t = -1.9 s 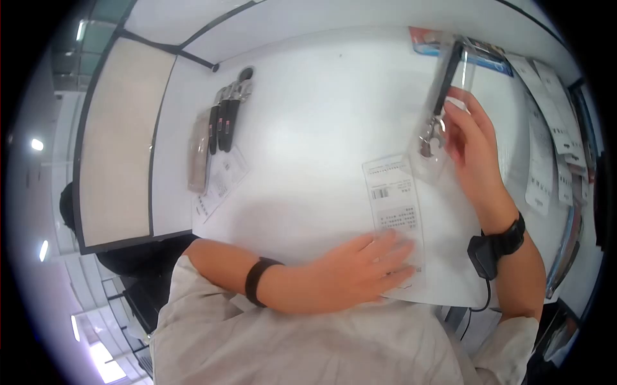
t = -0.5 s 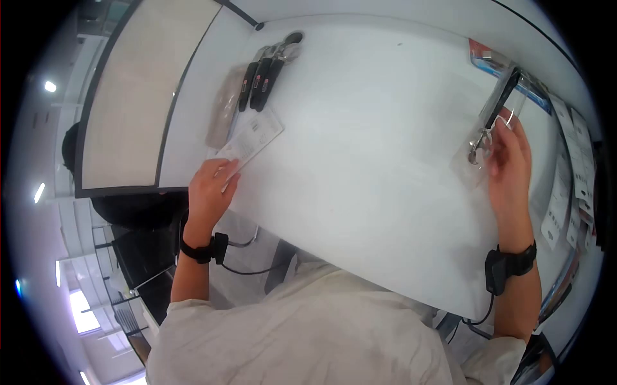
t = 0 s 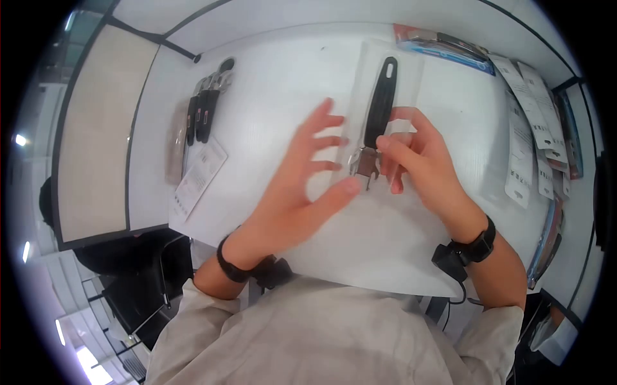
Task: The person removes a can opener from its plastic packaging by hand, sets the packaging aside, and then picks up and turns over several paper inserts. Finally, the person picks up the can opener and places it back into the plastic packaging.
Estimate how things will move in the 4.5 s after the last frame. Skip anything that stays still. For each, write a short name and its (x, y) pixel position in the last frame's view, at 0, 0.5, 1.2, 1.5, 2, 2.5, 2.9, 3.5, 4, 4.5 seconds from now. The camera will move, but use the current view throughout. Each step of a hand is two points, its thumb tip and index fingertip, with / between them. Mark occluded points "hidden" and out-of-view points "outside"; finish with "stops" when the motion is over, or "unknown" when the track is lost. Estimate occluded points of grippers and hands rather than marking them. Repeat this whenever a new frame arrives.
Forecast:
black-handled can opener: (377, 123) (345, 115) (344, 159) (288, 155) (265, 142) (259, 162) (268, 165) (252, 143) (247, 125) (223, 99)
clear plastic blister shell: (381, 120) (343, 111) (359, 146) (375, 122) (370, 124) (368, 127) (368, 128) (366, 129) (402, 103) (398, 105)
left hand: (353, 184)/(331, 106) (314, 106)/(359, 103) (324, 152)/(351, 151) (268, 164)/(281, 131) (243, 148)/(252, 121) (244, 140)/(240, 113) (255, 188)/(250, 170) (236, 164)/(238, 151) (267, 179)/(252, 145) (254, 134)/(226, 108)
right hand: (382, 138)/(380, 124) (380, 157)/(365, 121) (392, 142)/(379, 120) (406, 127)/(402, 93) (402, 129)/(401, 95) (400, 131)/(398, 96) (398, 132)/(396, 98) (397, 131)/(393, 98) (404, 124)/(409, 91) (401, 125)/(407, 90)

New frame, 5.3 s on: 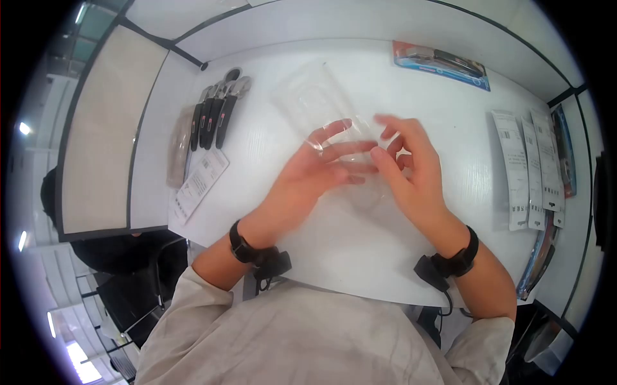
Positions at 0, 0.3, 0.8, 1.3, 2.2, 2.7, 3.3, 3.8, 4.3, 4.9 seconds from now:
clear plastic blister shell: (323, 114) (351, 124) (365, 126) (182, 123) (183, 139) stops
white printed backing card: (442, 65) (442, 65) (442, 65) (442, 65) (442, 65) (442, 65) (442, 65) (440, 67) (387, 98) (398, 110)
black-handled can opener: (444, 58) (444, 58) (444, 58) (444, 58) (444, 58) (444, 58) (444, 58) (444, 60) (381, 93) (393, 124)
clear plastic blister shell: (443, 62) (443, 62) (443, 62) (443, 62) (443, 62) (443, 62) (443, 62) (442, 64) (385, 94) (394, 120)
left hand: (347, 171)/(350, 126) (330, 154)/(327, 120) (346, 185)/(334, 151) (188, 144)/(172, 132) (178, 156)/(169, 147) (180, 156)/(172, 149) (355, 100)/(364, 68) (396, 99)/(407, 72) (373, 108)/(372, 85) (363, 103)/(383, 94)
right hand: (379, 149)/(380, 125) (369, 160)/(369, 154) (364, 171)/(364, 162) (364, 166)/(358, 144) (366, 170)/(359, 147) (365, 174)/(358, 152) (363, 173)/(357, 173) (362, 175)/(357, 175) (365, 169)/(358, 170) (413, 118)/(392, 97)

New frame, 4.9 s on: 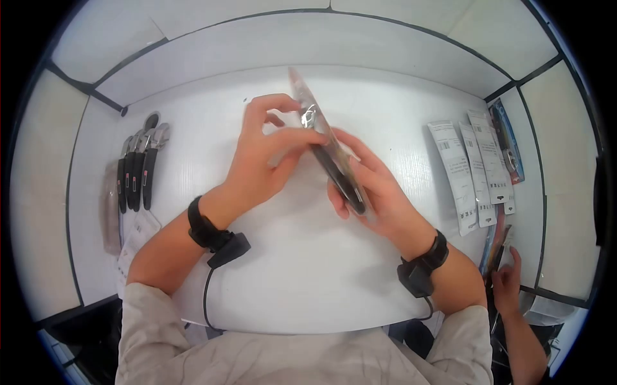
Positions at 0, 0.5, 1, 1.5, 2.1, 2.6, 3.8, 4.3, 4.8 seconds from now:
white printed backing card: (332, 142) (317, 139) (319, 138) (320, 137) stops
clear plastic blister shell: (329, 154) (324, 215) stops
left hand: (295, 146)/(318, 136) (312, 157)/(310, 110) (314, 158)/(315, 111) (314, 162)/(318, 112) (313, 163)/(317, 114) (313, 162)/(316, 114) (313, 160)/(315, 114) (313, 156)/(315, 119) (315, 155)/(313, 120)
right hand: (354, 161)/(327, 135) (331, 177)/(344, 123) (329, 178)/(339, 131) (330, 177)/(335, 136) (329, 177)/(335, 136) (331, 175)/(336, 137) (331, 174)/(337, 138) (331, 174)/(336, 141) (331, 174)/(335, 144)

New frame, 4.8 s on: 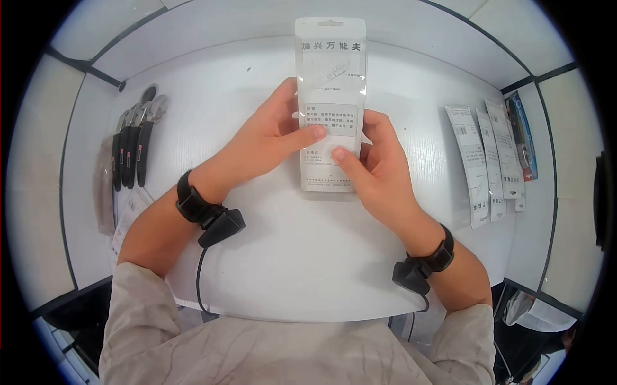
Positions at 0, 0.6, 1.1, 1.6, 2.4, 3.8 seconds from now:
white printed backing card: (331, 105) (331, 103) (329, 103) (328, 103) (329, 102) (333, 76)
black-handled can opener: hidden hidden (327, 193) (327, 194) (328, 195) (329, 162)
clear plastic blister shell: (328, 196) (328, 197) (326, 199) (326, 201) (327, 204) (329, 169)
left hand: (323, 127)/(322, 89) (319, 130)/(322, 81) (320, 127)/(324, 88) (321, 124)/(324, 93) (320, 122)/(325, 96) (318, 130)/(331, 126)
right hand: (340, 150)/(346, 117) (340, 148)/(343, 125) (339, 147)/(342, 128) (340, 147)/(341, 131) (340, 146)/(342, 140) (343, 139)/(343, 143)

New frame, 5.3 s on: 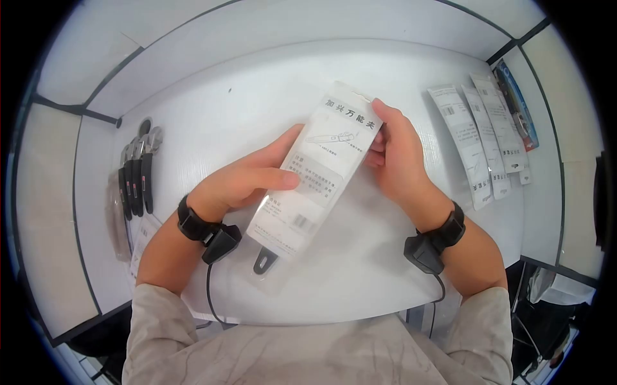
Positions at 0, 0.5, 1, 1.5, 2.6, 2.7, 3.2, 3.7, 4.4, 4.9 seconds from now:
white printed backing card: (314, 171) (314, 173) (314, 172) (323, 158) (337, 145) (338, 143) (340, 141) (347, 143) (350, 144) (352, 146)
black-handled can opener: (266, 259) (264, 263) (261, 260) (268, 247) (271, 234) (270, 231) (264, 232) (271, 239) (264, 242) (252, 250)
clear plastic blister shell: (268, 267) (263, 271) (260, 267) (266, 251) (268, 239) (266, 237) (263, 234) (270, 240) (265, 242) (253, 249)
left hand: (301, 179)/(321, 129) (305, 177)/(324, 134) (306, 178)/(323, 165) (307, 198)/(321, 172) (305, 208)/(323, 196) (302, 209)/(322, 196) (301, 189)/(320, 200) (291, 239)/(323, 222) (286, 241)/(307, 235) (276, 257)/(300, 248)
right hand: (375, 102)/(379, 131) (373, 102)/(379, 134) (374, 101)/(379, 134) (387, 94)/(391, 124) (405, 89)/(409, 118) (407, 89)/(409, 116) (411, 91)/(406, 112) (412, 95)/(402, 108) (411, 94)/(396, 102) (411, 96)/(392, 99)

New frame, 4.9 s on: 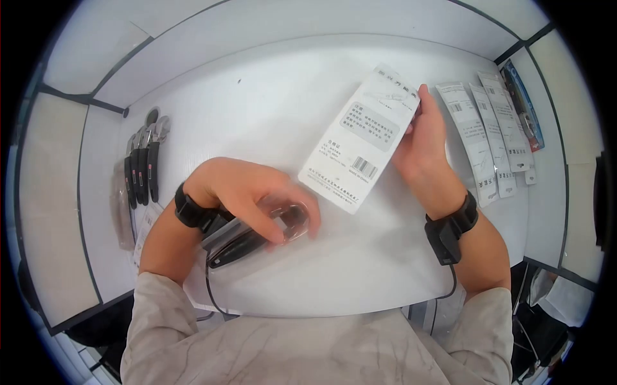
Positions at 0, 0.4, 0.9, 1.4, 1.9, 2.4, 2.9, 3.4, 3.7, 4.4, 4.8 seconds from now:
white printed backing card: (361, 139) (328, 129) (295, 141) (257, 189) (285, 175) (148, 257) (149, 250) (107, 279) (136, 266) (162, 246) (166, 248)
black-handled can opener: (258, 238) (268, 277) (292, 274) (311, 165) (371, 107) stops
clear plastic blister shell: (259, 237) (270, 274) (292, 271) (313, 165) (371, 110) (366, 112) (364, 109) stops
left hand: (282, 246)/(306, 238) (296, 295)/(322, 288) (331, 242)/(353, 220) (288, 100)/(302, 93) (284, 204)/(282, 142) (154, 287)/(132, 253) (156, 276)/(134, 252) (103, 283)/(100, 275) (122, 286)/(127, 274) (165, 277)/(142, 268) (181, 285)/(157, 271)
right hand: (419, 91)/(401, 94) (407, 80)/(389, 101) (344, 111)/(348, 154) (308, 187)/(299, 149) (364, 105)/(359, 95) (360, 106)/(350, 96) stops

